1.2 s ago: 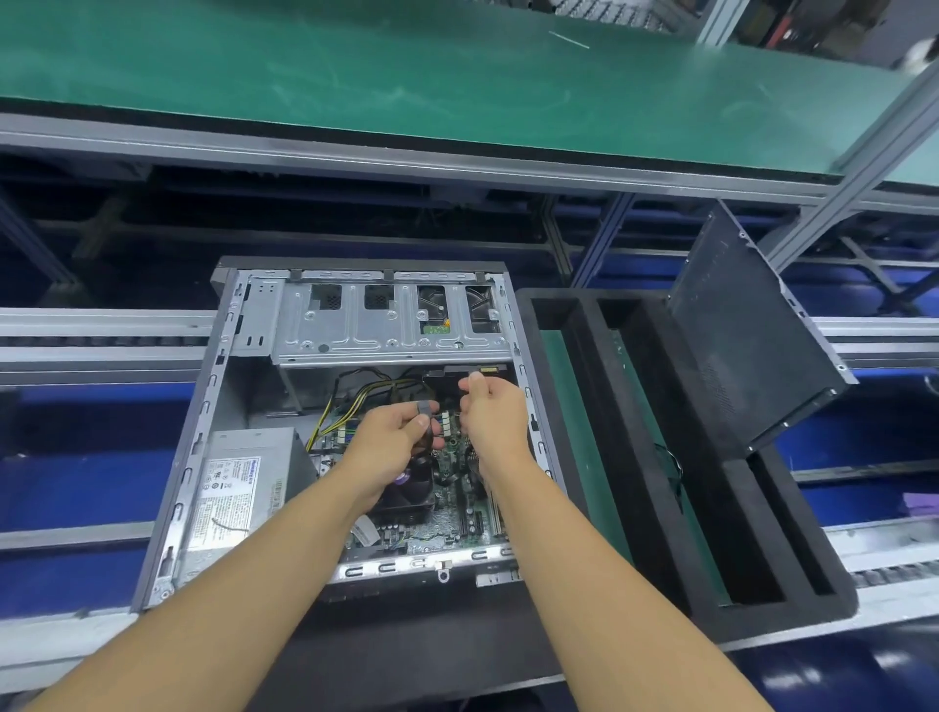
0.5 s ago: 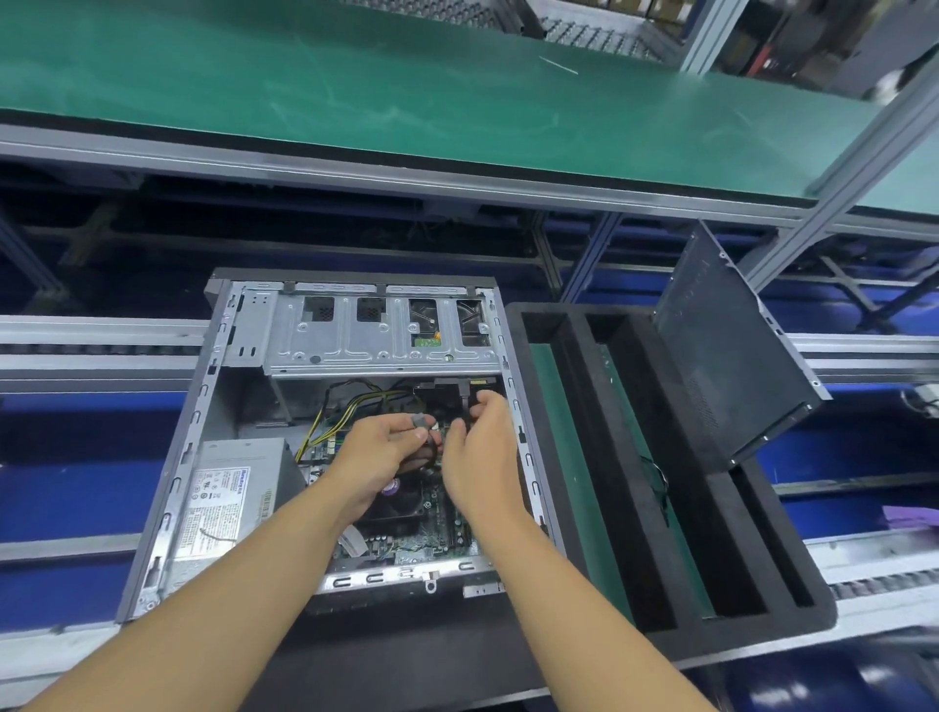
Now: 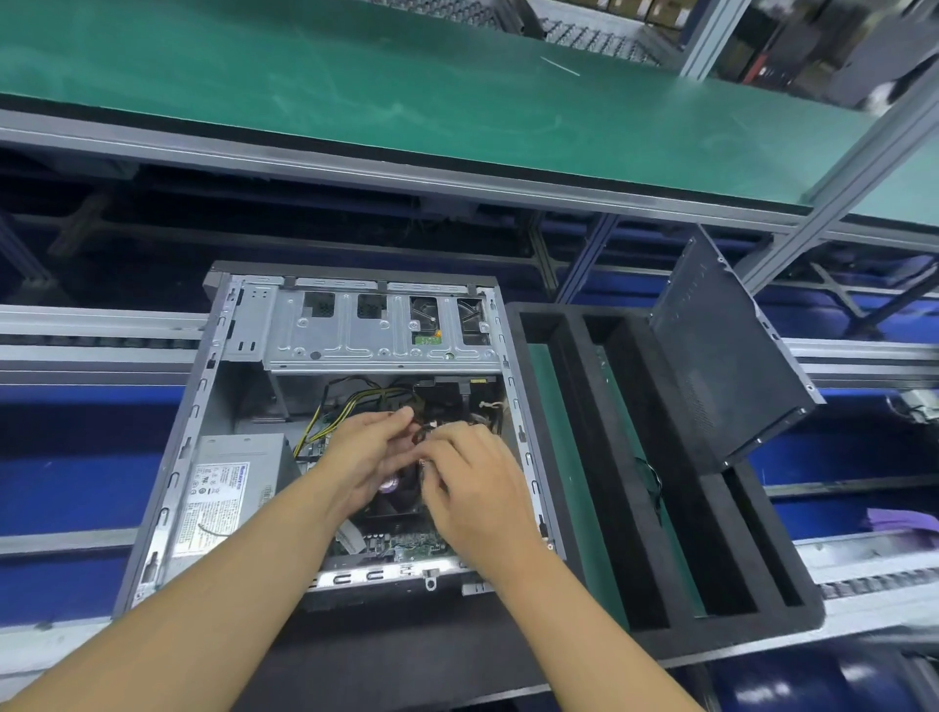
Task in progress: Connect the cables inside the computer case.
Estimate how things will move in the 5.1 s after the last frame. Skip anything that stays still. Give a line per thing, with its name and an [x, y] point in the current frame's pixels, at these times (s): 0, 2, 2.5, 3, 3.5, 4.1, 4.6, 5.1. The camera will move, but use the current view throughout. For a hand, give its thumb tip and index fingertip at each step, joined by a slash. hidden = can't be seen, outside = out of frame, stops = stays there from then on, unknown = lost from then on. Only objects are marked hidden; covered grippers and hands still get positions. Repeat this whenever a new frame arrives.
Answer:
black SATA cable: [424, 429] [496, 411] [499, 407] [500, 411] [494, 408] [496, 408] hidden hidden
left hand: [413, 412]/[413, 419] [383, 437]/[413, 443] [387, 443]/[411, 445] [384, 444]/[412, 448] [383, 444]/[410, 448] [386, 441]/[412, 444] [425, 413]/[446, 410] [553, 374]/[578, 368]
right hand: [429, 462]/[421, 454] [478, 427]/[453, 435] [483, 440]/[459, 406] [479, 436]/[455, 414] [480, 439]/[457, 411] [461, 437]/[461, 409] [443, 419]/[428, 438] [564, 379]/[543, 387]

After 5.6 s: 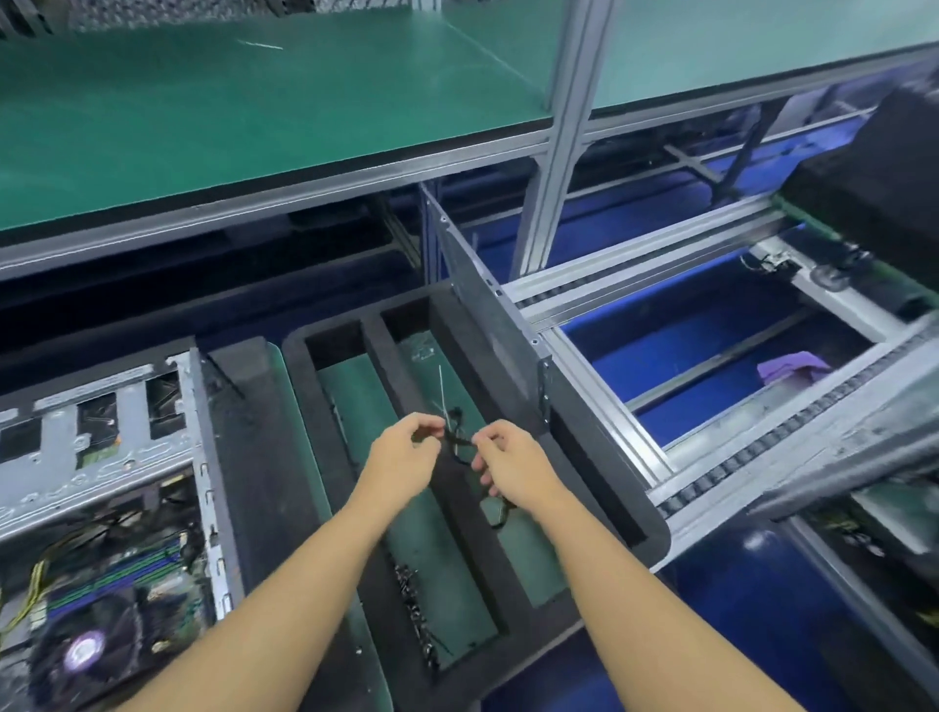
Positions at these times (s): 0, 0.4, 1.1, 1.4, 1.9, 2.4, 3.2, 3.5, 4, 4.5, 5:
black SATA cable with white label: [472, 458] [491, 470] [490, 469] [475, 454] [394, 417] [147, 577] [51, 643] [71, 579] [69, 591] [63, 646] [78, 663]
left hand: [428, 440]/[450, 425] [490, 449]/[495, 448] [489, 453]/[497, 455] [466, 443]/[476, 442] [333, 399]/[347, 397] [78, 454]/[86, 430] [31, 592]/[42, 579] [6, 586]/[34, 577] [36, 583]/[49, 544] [32, 633]/[21, 616] [94, 645]/[84, 635]
right hand: [480, 439]/[473, 447] [503, 480]/[492, 454] [496, 486]/[493, 481] [497, 442]/[479, 445] [402, 418]/[388, 391] [138, 606]/[37, 593] [53, 617]/outside [99, 580]/[67, 585] [98, 594]/[62, 615] [101, 593]/[85, 622] [67, 567]/[30, 601]

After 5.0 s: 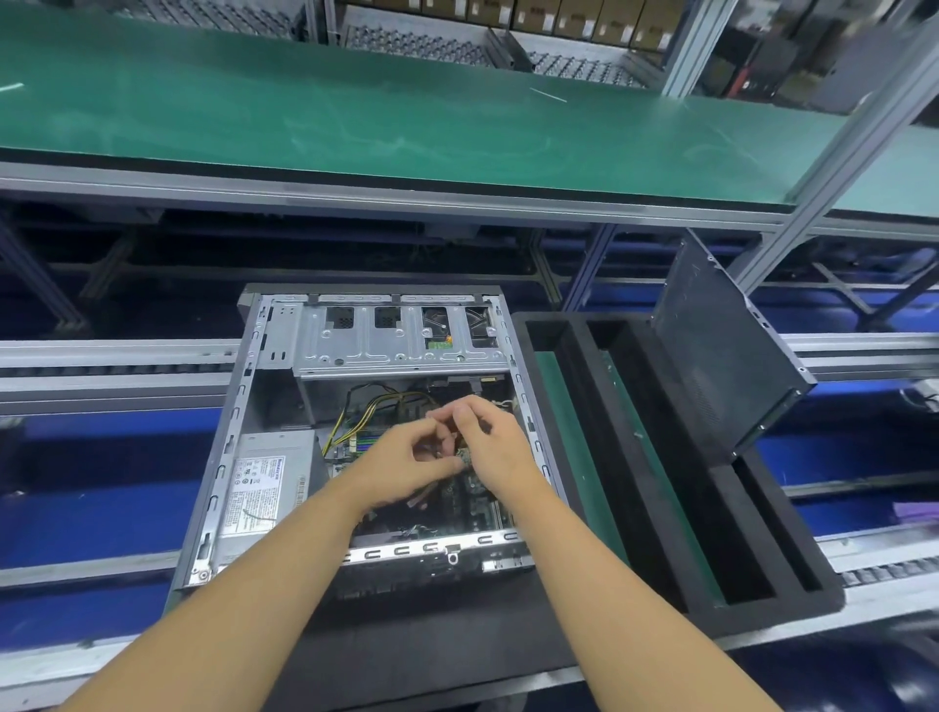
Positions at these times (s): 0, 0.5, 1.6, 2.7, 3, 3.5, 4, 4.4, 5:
black SATA cable with white label: [436, 473] [458, 460] [439, 484] [458, 489] [469, 487] [490, 482] [472, 472] [456, 469] [459, 467]
left hand: [465, 461]/[449, 455] [436, 430]/[448, 428] [388, 394]/[403, 377] [422, 390]/[441, 420] [462, 410]/[479, 416] [500, 409]/[503, 431] [478, 400]/[492, 413] [478, 396]/[485, 396] [479, 397]/[480, 392]
right hand: [459, 404]/[434, 416] [496, 379]/[495, 418] [485, 400]/[466, 382] [459, 403]/[443, 406] [466, 398]/[454, 401] [499, 412]/[485, 418] [496, 396]/[485, 400] [492, 406]/[480, 412] [492, 393]/[478, 396]

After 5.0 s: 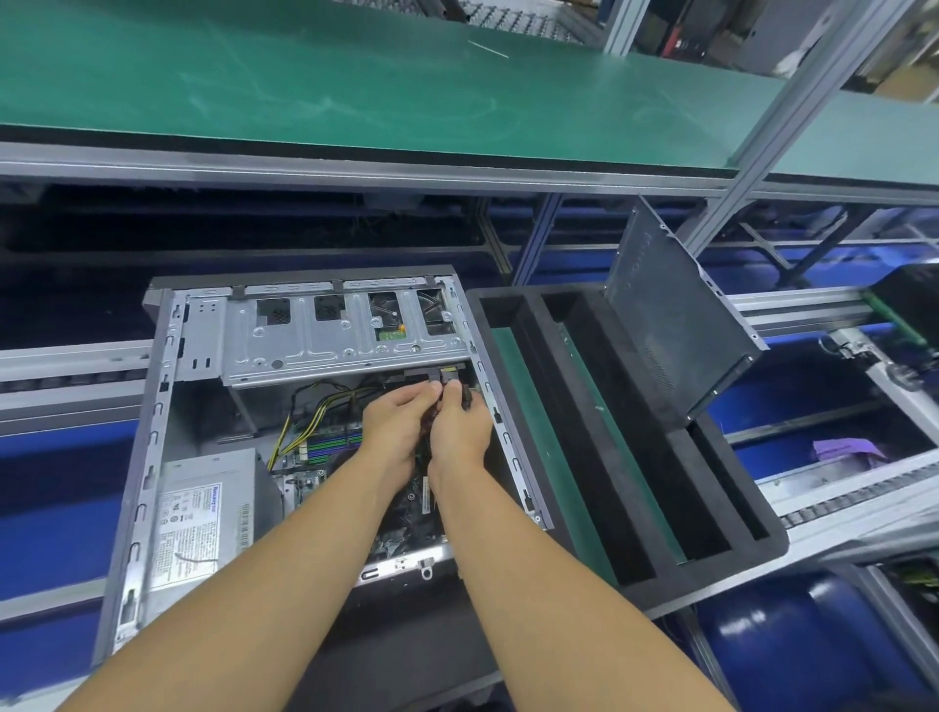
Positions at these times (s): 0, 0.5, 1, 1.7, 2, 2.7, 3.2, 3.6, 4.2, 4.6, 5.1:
black SATA cable with white label: [424, 467] [423, 464] [421, 464] [419, 464] [418, 445] [411, 469] [401, 466] [405, 491] [381, 406] [419, 474] [417, 476]
left hand: [439, 390]/[440, 384] [439, 388]/[442, 385] [440, 388]/[443, 384] [439, 387]/[446, 386] [438, 391]/[441, 387] [348, 395]/[368, 393] [324, 405]/[341, 398] [332, 423]/[345, 410] [345, 442]/[349, 440] [352, 440]/[347, 442] [354, 439]/[345, 436]
right hand: [453, 383]/[438, 388] [452, 383]/[438, 389] [453, 382]/[437, 391] [452, 385]/[439, 384] [445, 396]/[437, 397] [408, 398]/[398, 397] [389, 400]/[377, 395] [382, 402]/[379, 412] [379, 410]/[381, 407] [375, 405]/[386, 414] [381, 401]/[388, 423]

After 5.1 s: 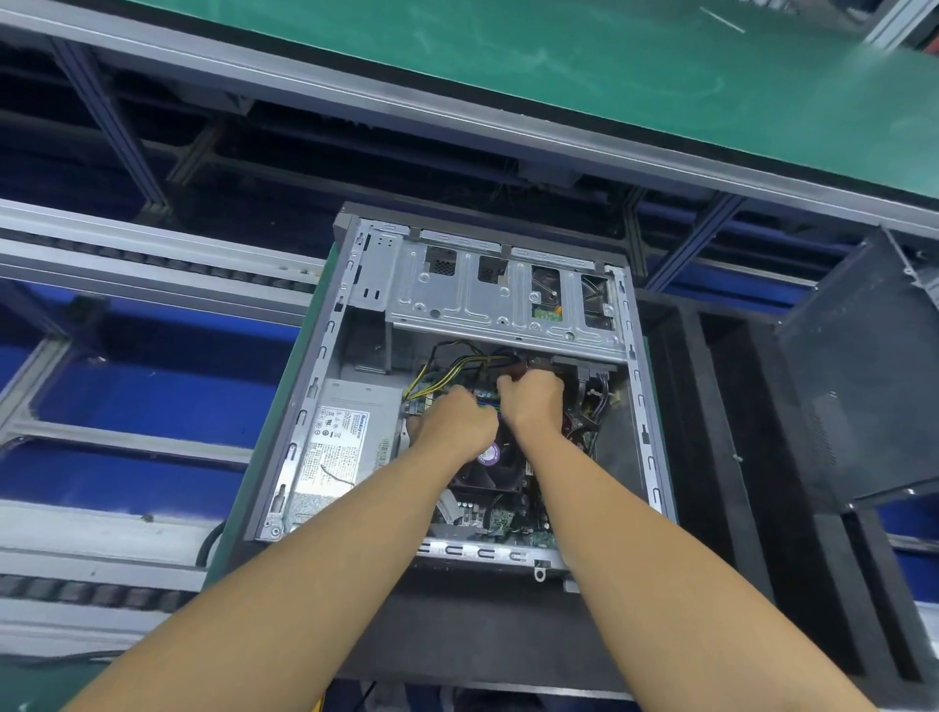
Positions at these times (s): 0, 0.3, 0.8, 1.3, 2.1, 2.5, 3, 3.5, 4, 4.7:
black SATA cable with white label: [527, 464] [533, 464] [533, 463] [533, 464] [524, 448] [508, 406] [500, 414] [496, 412] [498, 405] [490, 407]
left hand: [482, 409]/[470, 402] [482, 408]/[467, 400] [488, 407]/[469, 401] [482, 403]/[468, 392] [497, 382]/[488, 375] [485, 371]/[474, 377] [485, 371]/[479, 363] [478, 372]/[478, 368] [481, 371]/[487, 368] [476, 368]/[479, 382]
right hand: [511, 378]/[511, 402] [510, 382]/[500, 400] [516, 381]/[518, 384] [510, 380]/[516, 387] [535, 399]/[522, 394] [515, 433]/[536, 397] [505, 426]/[517, 403] [509, 421]/[505, 416] [509, 410]/[507, 422] [502, 415]/[499, 406]

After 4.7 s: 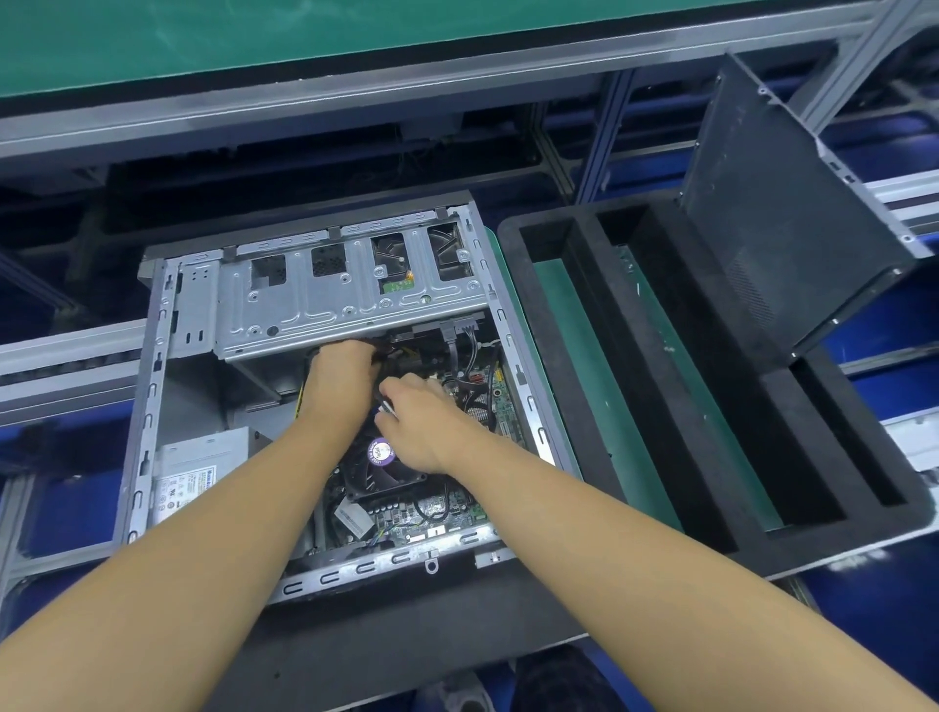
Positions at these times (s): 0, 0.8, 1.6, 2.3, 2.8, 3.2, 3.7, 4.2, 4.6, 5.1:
black SATA cable with white label: [383, 399] [374, 376] [373, 379] [385, 374] [403, 365] [431, 379] [410, 399] [418, 399] stops
left hand: [360, 365]/[370, 377] [358, 371]/[356, 388] [360, 367]/[357, 371] [373, 367]/[374, 366] [374, 369]/[377, 373] [370, 374]/[383, 373] [365, 378]/[385, 363] [340, 392]/[363, 391] [251, 433]/[278, 433] outside
right hand: [385, 406]/[389, 395] [385, 418]/[383, 394] [385, 417]/[387, 392] [399, 416]/[397, 392] [417, 419]/[415, 388] [442, 418]/[432, 383] [467, 415]/[445, 384] [432, 408]/[397, 421] [302, 477]/[276, 509] outside

